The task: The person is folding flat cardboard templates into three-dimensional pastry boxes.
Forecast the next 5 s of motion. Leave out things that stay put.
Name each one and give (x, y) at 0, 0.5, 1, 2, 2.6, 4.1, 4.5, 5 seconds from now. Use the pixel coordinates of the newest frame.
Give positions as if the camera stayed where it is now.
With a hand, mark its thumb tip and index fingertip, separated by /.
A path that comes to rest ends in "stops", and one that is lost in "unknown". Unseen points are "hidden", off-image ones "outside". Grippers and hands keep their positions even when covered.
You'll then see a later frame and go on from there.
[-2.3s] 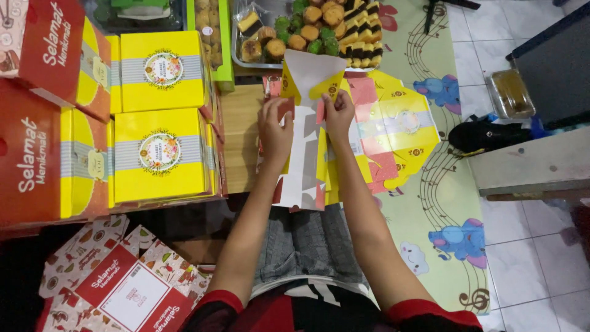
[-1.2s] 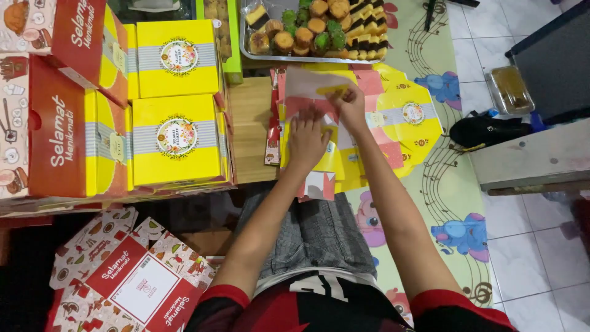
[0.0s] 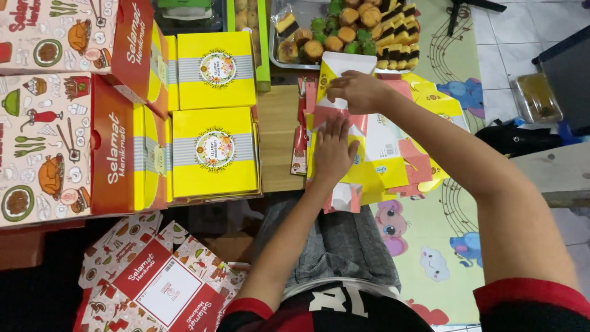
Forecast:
yellow and pink cardboard pastry box: (339, 129) (343, 130) (343, 132) (343, 131) (345, 129) (343, 156) stops
left hand: (358, 141)/(348, 121) (358, 141)/(350, 123) (357, 145)/(352, 135) (361, 141)/(355, 121) (360, 142)/(349, 122) (347, 160)/(345, 164) (338, 138)/(338, 127) (338, 140)/(339, 127)
right hand: (349, 100)/(332, 99) (339, 107)/(329, 101) (325, 108)/(329, 100) (341, 88)/(357, 86) (346, 93)/(396, 65) (356, 140)/(343, 124) (356, 140)/(342, 124) (377, 139)/(369, 118)

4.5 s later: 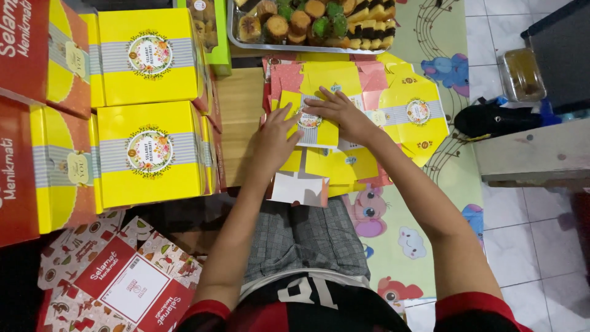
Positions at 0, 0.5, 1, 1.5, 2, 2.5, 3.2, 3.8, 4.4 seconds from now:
yellow and pink cardboard pastry box: (304, 148) (306, 144) (303, 147) (306, 147) (308, 150) (306, 150) (303, 152) (308, 126) (308, 128)
left hand: (299, 128)/(299, 116) (300, 130)/(302, 115) (307, 127)/(305, 108) (310, 124)/(307, 103) (312, 122)/(308, 104) (311, 119)/(309, 102) (279, 128)/(278, 111) (290, 136)/(291, 119) (280, 147)/(287, 127)
right hand: (322, 128)/(306, 111) (344, 127)/(335, 103) (321, 137)/(335, 110) (320, 136)/(323, 111) (320, 132)/(321, 110) (316, 127)/(319, 110) (337, 120)/(333, 108) (338, 92)/(353, 76) (314, 160)/(319, 141)

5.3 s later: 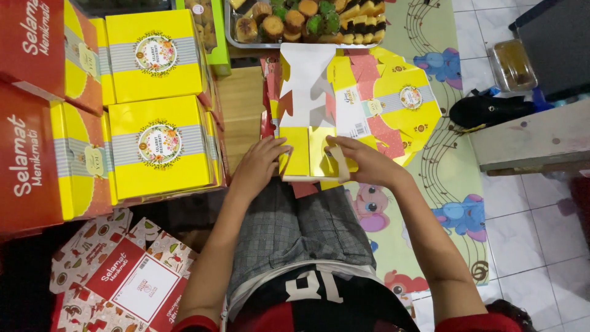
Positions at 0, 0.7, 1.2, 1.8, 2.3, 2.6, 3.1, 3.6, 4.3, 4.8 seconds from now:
yellow and pink cardboard pastry box: (309, 120) (312, 117) (312, 96) (315, 98) (313, 93) (315, 93) (314, 91) (313, 86) (305, 86) (307, 90)
left hand: (273, 162)/(290, 147) (276, 148)/(294, 136) (290, 129)/(285, 122) (293, 126)/(290, 129) (296, 113)/(281, 115) (292, 116)/(288, 114) (288, 116)/(284, 112) (286, 104)/(275, 88) (284, 84)/(278, 85) (290, 91)/(287, 110)
right hand: (343, 177)/(328, 150) (340, 149)/(333, 137) (332, 128)/(334, 125) (330, 122)/(328, 124) (326, 113)/(326, 122) (330, 114)/(332, 124) (333, 112)/(333, 126) (332, 109)/(334, 101) (324, 100)/(325, 103) (326, 106)/(331, 97)

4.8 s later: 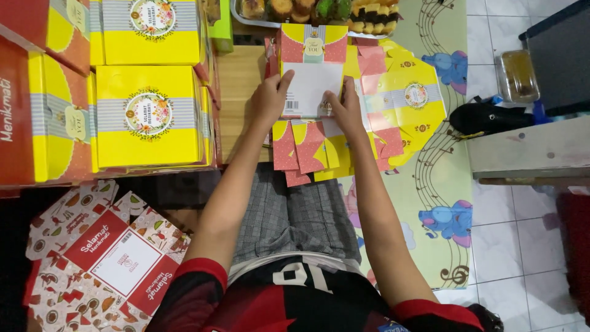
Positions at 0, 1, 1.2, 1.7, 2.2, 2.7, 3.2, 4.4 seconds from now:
yellow and pink cardboard pastry box: (312, 73) (313, 102) (313, 99) (315, 99) (311, 104) stops
left hand: (293, 72)/(288, 93) (288, 140)/(281, 119) (283, 137)/(272, 120) (285, 137)/(284, 127) (287, 139)/(289, 150) (286, 165)/(295, 158) (288, 156)/(288, 153) (294, 168)/(291, 161)
right hand: (329, 92)/(335, 83) (349, 152)/(335, 149) (341, 149)/(334, 141) (342, 150)/(333, 137) (346, 148)/(333, 144) (315, 165)/(311, 161) (316, 158)/(316, 164) (317, 159)/(314, 164)

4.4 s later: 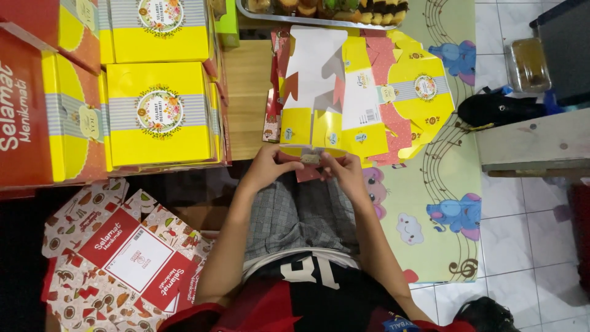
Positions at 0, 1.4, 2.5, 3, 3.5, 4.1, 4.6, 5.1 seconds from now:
yellow and pink cardboard pastry box: (313, 100) (319, 136) (325, 85) (324, 86) (328, 88) (335, 84) stops
left hand: (300, 165)/(297, 157) (305, 172)/(317, 170) (276, 146)/(276, 115) (271, 135)/(271, 147) (286, 129)/(285, 121) (293, 113)/(288, 108) (301, 118)/(296, 113) (327, 139)/(289, 100)
right hand: (324, 155)/(321, 160) (341, 191)/(338, 181) (336, 145)/(343, 126) (316, 93)/(321, 86) (302, 101)/(307, 94) (303, 106)/(306, 100) (306, 104)/(310, 98) (333, 120)/(333, 112)

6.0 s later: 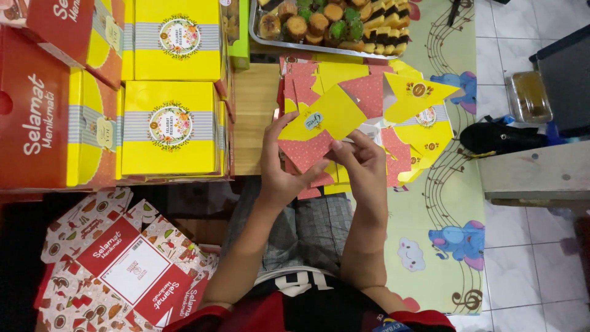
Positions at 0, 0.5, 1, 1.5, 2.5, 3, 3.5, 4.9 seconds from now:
yellow and pink cardboard pastry box: (350, 115) (348, 118) (345, 125) (338, 130) (344, 129) (345, 134) (338, 129) (340, 126)
left hand: (328, 159)/(290, 117) (321, 160)/(286, 119) (317, 157)/(294, 123) (319, 153)/(291, 114) (325, 156)/(294, 120) (329, 156)/(289, 121) (322, 154)/(277, 117) (322, 158)/(281, 118)
right hand: (340, 145)/(336, 130) (379, 130)/(374, 133) (380, 134)/(375, 134) (342, 140)/(344, 124) (351, 134)/(370, 124) (345, 140)/(353, 133) (344, 146)/(342, 128) (338, 145)/(341, 121)

